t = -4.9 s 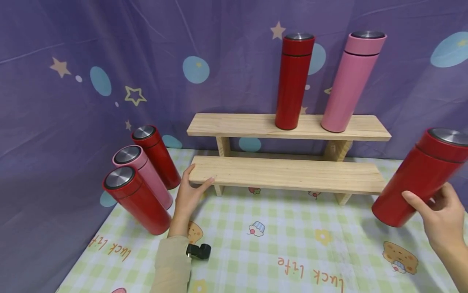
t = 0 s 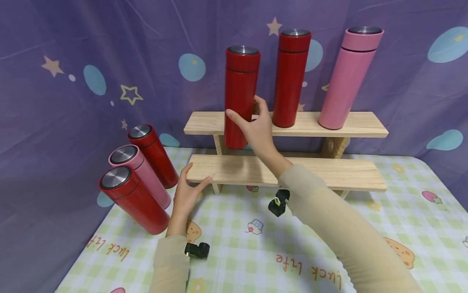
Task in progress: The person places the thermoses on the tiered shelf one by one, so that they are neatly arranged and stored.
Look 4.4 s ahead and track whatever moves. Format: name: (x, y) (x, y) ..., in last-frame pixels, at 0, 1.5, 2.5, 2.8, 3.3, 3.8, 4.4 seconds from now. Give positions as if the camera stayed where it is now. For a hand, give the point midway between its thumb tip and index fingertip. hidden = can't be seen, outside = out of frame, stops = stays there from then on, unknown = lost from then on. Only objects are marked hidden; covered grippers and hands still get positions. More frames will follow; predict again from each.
red thermos: (239, 98) (230, 81) stops
right hand: (233, 102) (227, 85) (231, 90) (237, 93) (247, 113) (272, 148) (308, 168)

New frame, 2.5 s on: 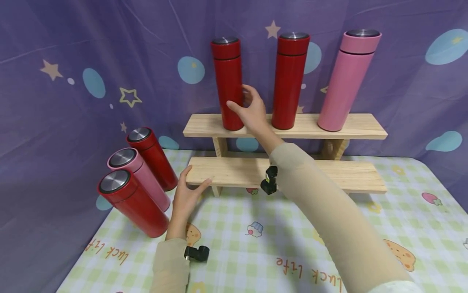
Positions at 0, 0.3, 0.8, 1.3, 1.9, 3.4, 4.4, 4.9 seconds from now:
right hand: (230, 92) (236, 95) (246, 115) (271, 151) (307, 170) (372, 171) (371, 179) (364, 178)

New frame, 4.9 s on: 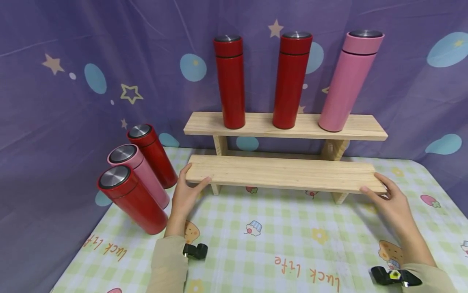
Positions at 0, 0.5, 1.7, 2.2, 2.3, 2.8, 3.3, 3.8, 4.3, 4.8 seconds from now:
left hand: (194, 169) (194, 169) (195, 175) (187, 192) (184, 196) (153, 213) (130, 221) (126, 209) (131, 204) (133, 204)

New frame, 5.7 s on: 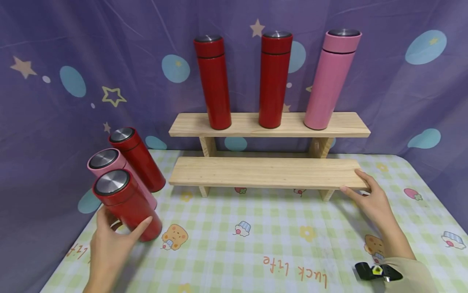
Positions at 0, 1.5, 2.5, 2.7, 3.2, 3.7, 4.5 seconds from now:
red thermos: (129, 206) (175, 194) (219, 174) (225, 173) (236, 168) (250, 165) (278, 155)
left hand: (128, 210) (175, 201) (216, 181) (222, 179) (234, 174) (246, 172) (273, 162)

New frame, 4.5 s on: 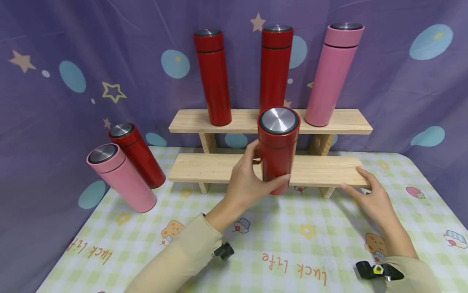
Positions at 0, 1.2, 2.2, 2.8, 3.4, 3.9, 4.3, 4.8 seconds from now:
red thermos: (278, 151) (315, 134) (328, 133) stops
left hand: (272, 158) (309, 139) (317, 135) (319, 137) (317, 137) (317, 137) (307, 140) (286, 162)

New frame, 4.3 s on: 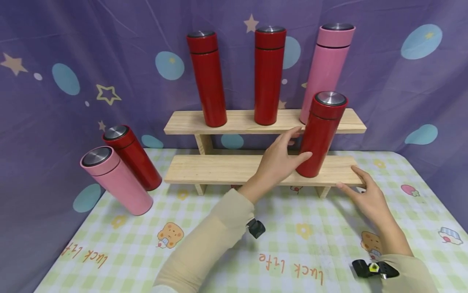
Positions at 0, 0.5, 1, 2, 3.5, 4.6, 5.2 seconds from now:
left hand: (301, 140) (280, 162) (250, 178) (188, 196) (119, 194) (107, 187) (116, 183)

